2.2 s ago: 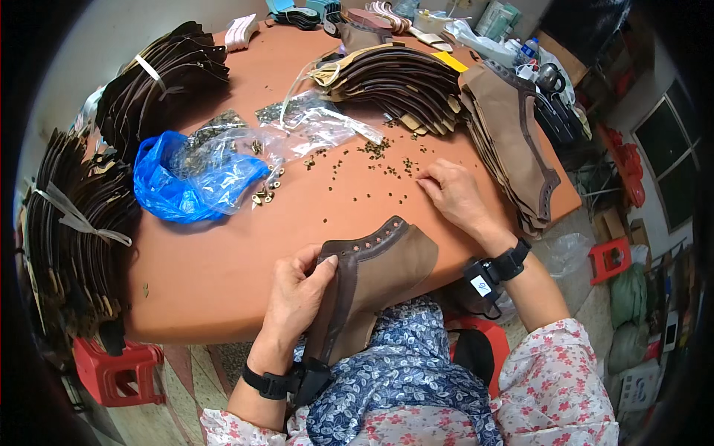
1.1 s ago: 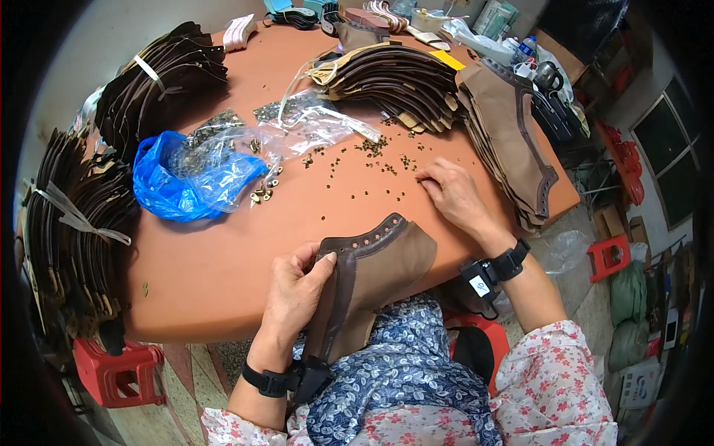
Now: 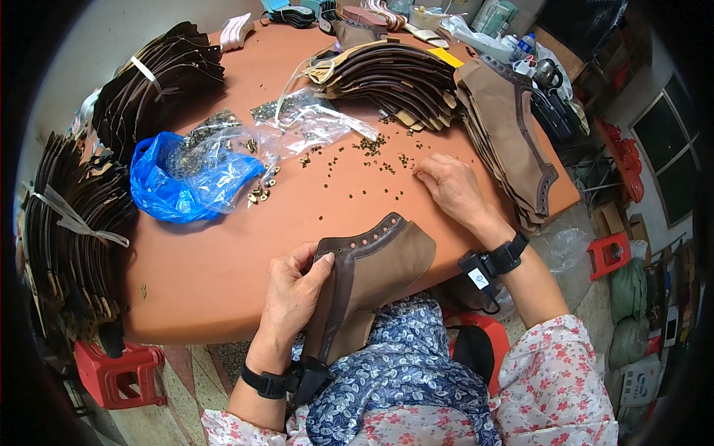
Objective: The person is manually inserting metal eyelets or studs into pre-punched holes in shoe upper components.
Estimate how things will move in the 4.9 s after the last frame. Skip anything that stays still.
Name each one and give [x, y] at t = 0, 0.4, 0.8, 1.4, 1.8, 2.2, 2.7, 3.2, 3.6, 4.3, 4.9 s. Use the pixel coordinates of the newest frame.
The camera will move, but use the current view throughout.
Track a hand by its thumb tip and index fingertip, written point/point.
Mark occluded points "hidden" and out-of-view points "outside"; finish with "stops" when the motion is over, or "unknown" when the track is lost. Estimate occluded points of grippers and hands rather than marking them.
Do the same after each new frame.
brown shoe upper with dark trim: [363, 277] [363, 276] [361, 277] [363, 277] [354, 297] [349, 299] [352, 298] [352, 298] [349, 299] [351, 299] [357, 297]
right hand: [421, 174]/[420, 170] [424, 177]/[424, 173] [422, 176]/[423, 173] [420, 175]/[424, 174] [354, 249]/[358, 241] [347, 253]/[352, 247] [345, 246]/[351, 239] [339, 246]/[341, 236] [344, 250]/[346, 246] [343, 250]/[347, 247] [344, 243]/[349, 232]

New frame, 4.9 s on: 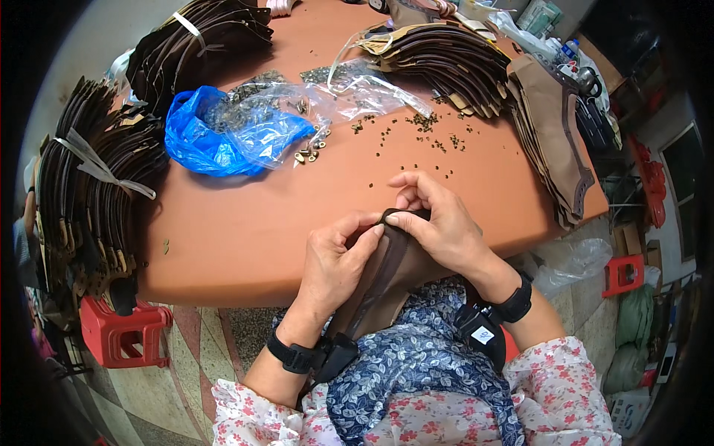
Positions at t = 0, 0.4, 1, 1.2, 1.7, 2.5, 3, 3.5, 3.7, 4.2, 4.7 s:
left hand: [376, 230]/[382, 221] [377, 222]/[382, 221] [375, 219]/[382, 218] [375, 221]/[382, 220] [369, 218]/[377, 222] [369, 217]/[375, 223] [371, 223]/[378, 224] [377, 226]/[381, 222] [376, 223]/[380, 221] stops
right hand: [392, 214]/[397, 203] [394, 221]/[390, 215] [396, 220]/[388, 209] [395, 217]/[389, 205] [392, 223]/[399, 220] [391, 224]/[396, 218] [390, 225]/[399, 219] [388, 219]/[384, 216] [393, 218]/[388, 215] [389, 219]/[389, 214] [415, 214]/[405, 204]

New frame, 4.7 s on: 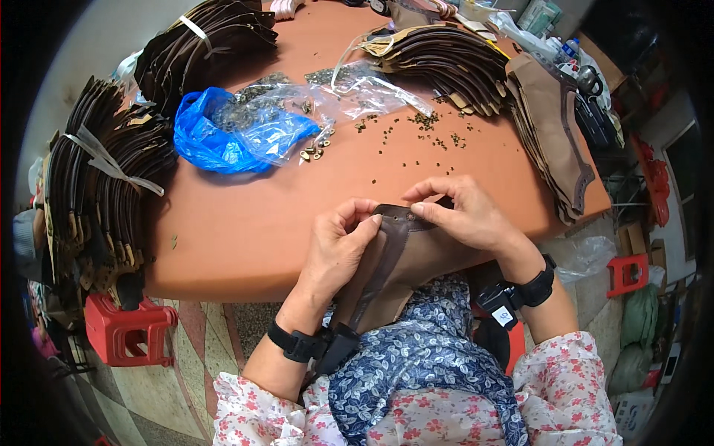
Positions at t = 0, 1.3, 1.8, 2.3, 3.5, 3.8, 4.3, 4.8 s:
brown shoe upper with dark trim: [404, 261] [398, 271] [541, 128] [545, 119] [555, 72] stops
brown shoe upper with dark trim: [440, 30] [440, 30] [440, 30] [440, 30] [443, 6] [440, 21] [458, 17] [405, 276]
left hand: [376, 217]/[383, 214] [377, 221]/[382, 217] [272, 197]/[280, 190] [343, 218]/[341, 216] [353, 228]/[350, 223] [352, 223]/[349, 219] [339, 215]/[333, 200] [334, 236]/[333, 225]
right hand: [418, 209]/[409, 200] [397, 231]/[402, 224] [625, 140]/[618, 125] [585, 160]/[592, 159] [486, 7]/[484, 0] [481, 20]/[471, 12] [519, 33]/[506, 9] [457, 264]/[445, 245]

